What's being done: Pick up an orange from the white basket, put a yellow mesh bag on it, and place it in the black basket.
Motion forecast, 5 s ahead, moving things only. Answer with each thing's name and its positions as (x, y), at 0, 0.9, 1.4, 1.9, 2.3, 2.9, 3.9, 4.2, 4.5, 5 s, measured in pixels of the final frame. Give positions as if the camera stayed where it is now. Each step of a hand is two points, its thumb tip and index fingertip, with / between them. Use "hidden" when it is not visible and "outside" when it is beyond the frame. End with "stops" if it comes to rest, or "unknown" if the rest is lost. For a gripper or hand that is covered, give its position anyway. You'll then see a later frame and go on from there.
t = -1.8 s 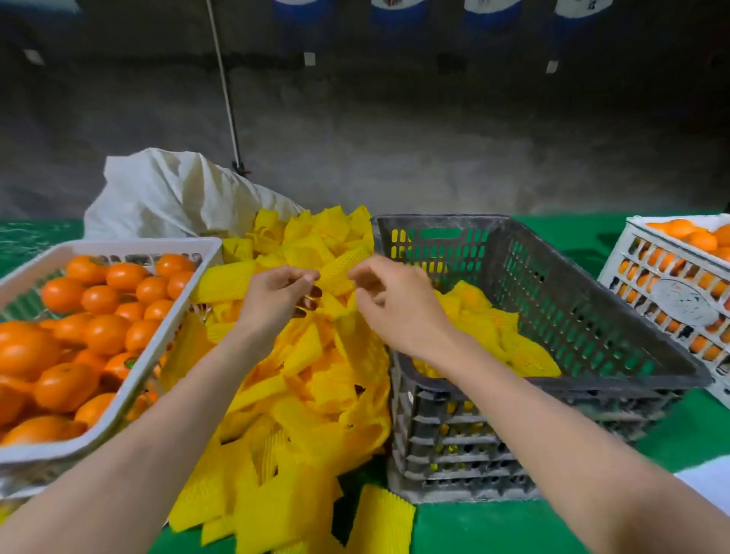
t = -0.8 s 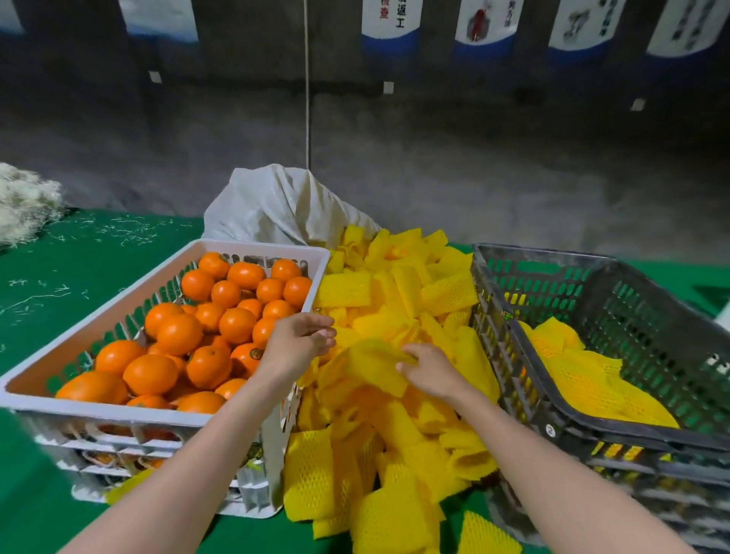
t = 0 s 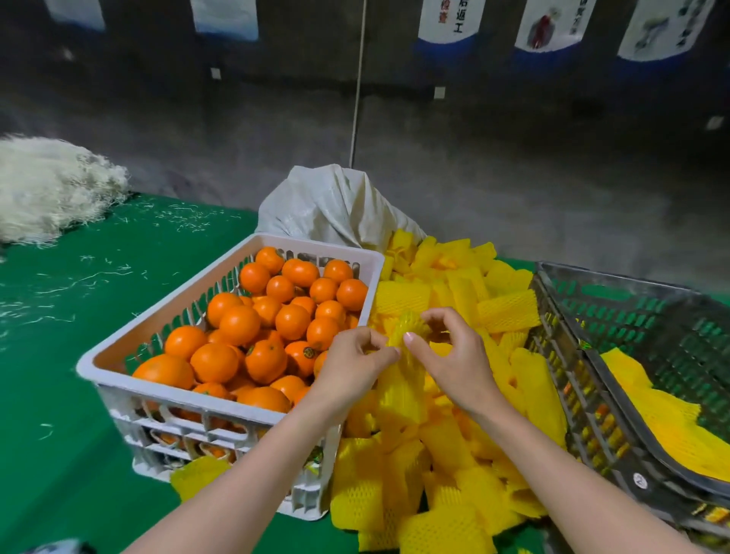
yellow foam mesh sleeve: (403, 371) (282, 352) (319, 337) (416, 409) (515, 389) (474, 369) (480, 361) (472, 359) (480, 357) (498, 371)
orange: (266, 360) hidden hidden (382, 326) (440, 355) (448, 343) (460, 360) (462, 360) (472, 357) (485, 368)
left hand: (400, 347)/(388, 357) (281, 360)/(278, 326) (297, 336)/(304, 302) (386, 320)/(386, 302) (470, 383)/(450, 335) (413, 316)/(424, 311) (414, 308)/(407, 355) (411, 304)/(409, 350) (422, 312)/(425, 350) (476, 326)/(487, 338)
right hand: (403, 336)/(416, 325) (316, 318)/(318, 321) (339, 304)/(340, 313) (399, 354)/(394, 354) (471, 332)/(464, 336) (471, 314)/(466, 332) (468, 328)/(429, 334) (469, 330)/(451, 318) (464, 324)/(445, 328) (474, 310)/(473, 329)

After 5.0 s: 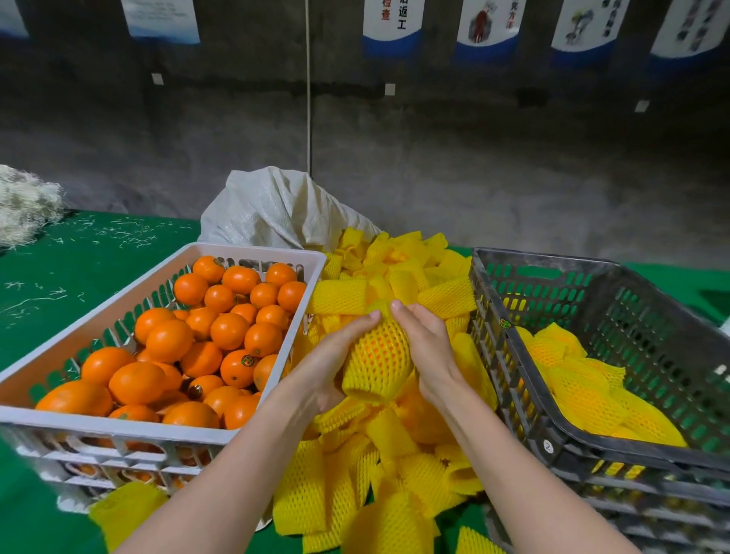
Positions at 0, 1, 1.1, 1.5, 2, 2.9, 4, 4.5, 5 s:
yellow foam mesh sleeve: (376, 360) (606, 311) (631, 317) (665, 425) (679, 429) stops
orange: (378, 358) (612, 308) (636, 315) (670, 427) (679, 431) stops
yellow foam mesh sleeve: hidden hidden hidden hidden hidden hidden (244, 313) (213, 366) (210, 367)
left hand: (382, 317)/(400, 327) (531, 305)/(525, 286) (577, 330)/(573, 314) (593, 377)/(586, 375) (470, 313)/(482, 312) (327, 350)/(336, 347) (238, 323)/(215, 320) (229, 310)/(244, 298) (264, 314)/(259, 295)
right hand: (388, 302)/(388, 320) (569, 298)/(593, 277) (594, 306)/(616, 286) (613, 412)/(606, 379) (503, 334)/(499, 313) (400, 428)/(393, 410) (258, 296)/(268, 299) (220, 335)/(225, 326) (220, 340)/(227, 341)

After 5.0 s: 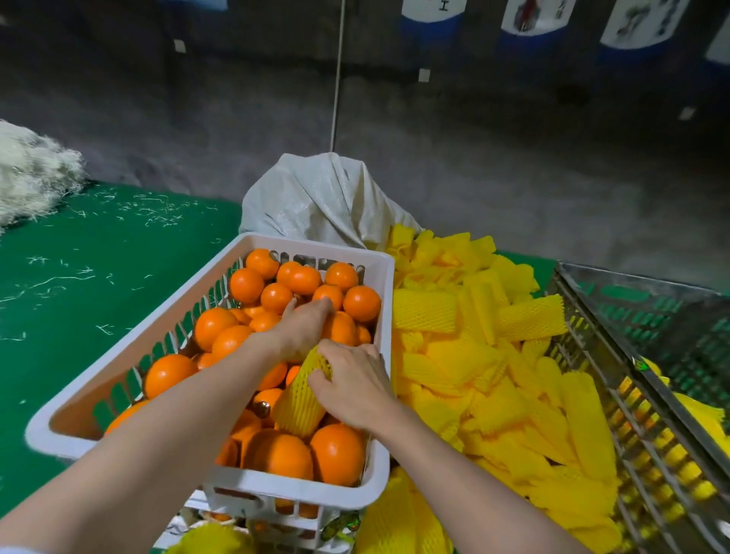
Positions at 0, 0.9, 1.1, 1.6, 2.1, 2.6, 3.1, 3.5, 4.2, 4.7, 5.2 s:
yellow foam mesh sleeve: (303, 394) (416, 452) (488, 433) (568, 398) (531, 395) (532, 377) (549, 384) (546, 378) (529, 382) (553, 412) (678, 388)
orange: hidden (399, 339) (434, 357) (508, 355) (508, 368) (511, 372) (533, 378) (539, 376) (522, 384) (547, 414) (673, 380)
left hand: (342, 326)/(332, 302) (407, 324)/(431, 347) (450, 343)/(443, 336) (542, 372)/(499, 328) (478, 328)/(496, 342) (480, 310)/(477, 308) (499, 323)/(503, 383) (485, 314)/(487, 362) (493, 319)/(503, 334) (548, 370)/(517, 322) (640, 333)/(614, 283)
right hand: (313, 361)/(322, 363) (423, 390)/(415, 386) (468, 373)/(465, 376) (562, 363)/(557, 354) (533, 331)/(529, 338) (540, 333)/(493, 342) (540, 339)/(506, 345) (545, 335)/(514, 335) (539, 337)/(522, 338) (551, 374)/(539, 359) (625, 390)/(620, 335)

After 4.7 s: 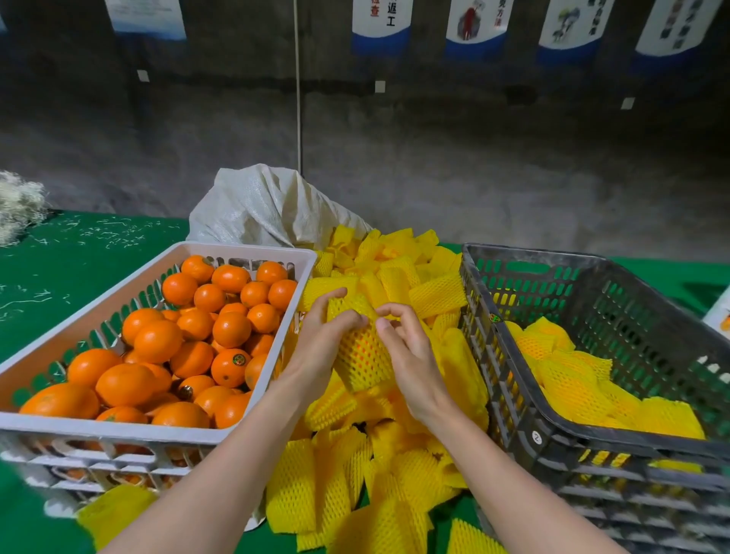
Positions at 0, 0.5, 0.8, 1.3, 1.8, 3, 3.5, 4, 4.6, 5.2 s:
yellow foam mesh sleeve: (364, 348) (442, 318) (566, 285) (575, 343) (607, 366) stops
orange: (364, 352) (445, 313) (569, 285) (579, 344) (605, 366) stops
yellow foam mesh sleeve: hidden hidden hidden hidden hidden (207, 361) (206, 358) (247, 354) (409, 355) (428, 358)
orange: (232, 329) (232, 329) (232, 329) (232, 329) (232, 329) hidden hidden (262, 290) (371, 313) (408, 334)
left hand: (368, 318)/(360, 286) (436, 282)/(417, 245) (552, 312)/(559, 305) (588, 383)/(564, 373) (430, 294)/(445, 302) (193, 295)/(198, 302) (238, 319)/(229, 300) (261, 278)/(281, 281) (402, 335)/(382, 292) (410, 329)/(406, 309)
right hand: (373, 322)/(372, 313) (422, 327)/(429, 287) (540, 292)/(569, 269) (573, 360)/(573, 323) (472, 302)/(467, 290) (227, 317)/(236, 315) (224, 317)/(233, 316) (274, 307)/(275, 309) (404, 306)/(407, 317) (434, 303)/(427, 317)

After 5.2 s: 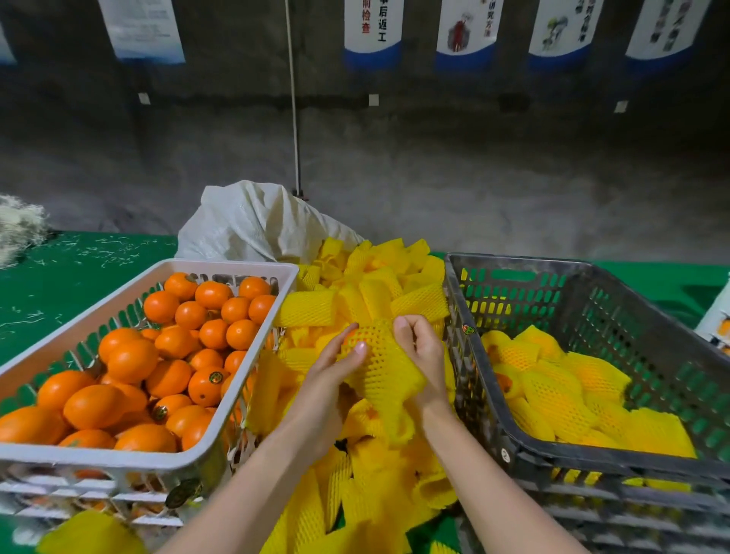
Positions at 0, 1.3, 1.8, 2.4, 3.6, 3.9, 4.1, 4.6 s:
yellow foam mesh sleeve: (386, 375) (369, 363) (372, 365) (372, 349) (525, 342) (552, 341) stops
orange: (367, 350) (371, 363) (373, 371) (372, 351) (527, 344) (553, 343) stops
left hand: (367, 345)/(369, 324) (325, 313)/(339, 343) (339, 319)/(343, 342) (355, 305)/(380, 312) (488, 334)/(491, 327) (350, 319)/(354, 314) (301, 343)/(306, 338) (304, 392)/(299, 346)
right hand: (396, 317)/(389, 331) (377, 323)/(357, 329) (377, 329)/(362, 332) (352, 362)/(369, 303) (503, 308)/(502, 285) (380, 352)/(370, 327) (381, 400)/(358, 370) (339, 361)/(330, 341)

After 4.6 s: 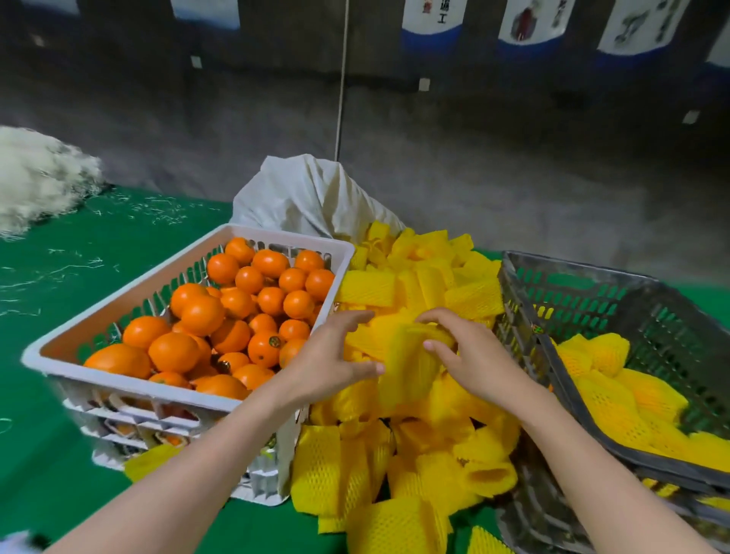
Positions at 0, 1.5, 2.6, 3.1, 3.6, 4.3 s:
yellow foam mesh sleeve: (408, 363) (243, 336) (396, 352) (409, 342) (423, 347) (425, 344)
orange: (202, 314) (228, 278) (394, 328) (409, 345) (420, 346) (430, 346)
left hand: (383, 366)/(376, 322) (222, 286)/(228, 254) (384, 306)/(405, 308) (385, 299)/(407, 308) (401, 286)/(392, 329) (406, 292)/(411, 325)
right hand: (419, 342)/(410, 321) (270, 307)/(278, 310) (416, 312)/(420, 325) unknown

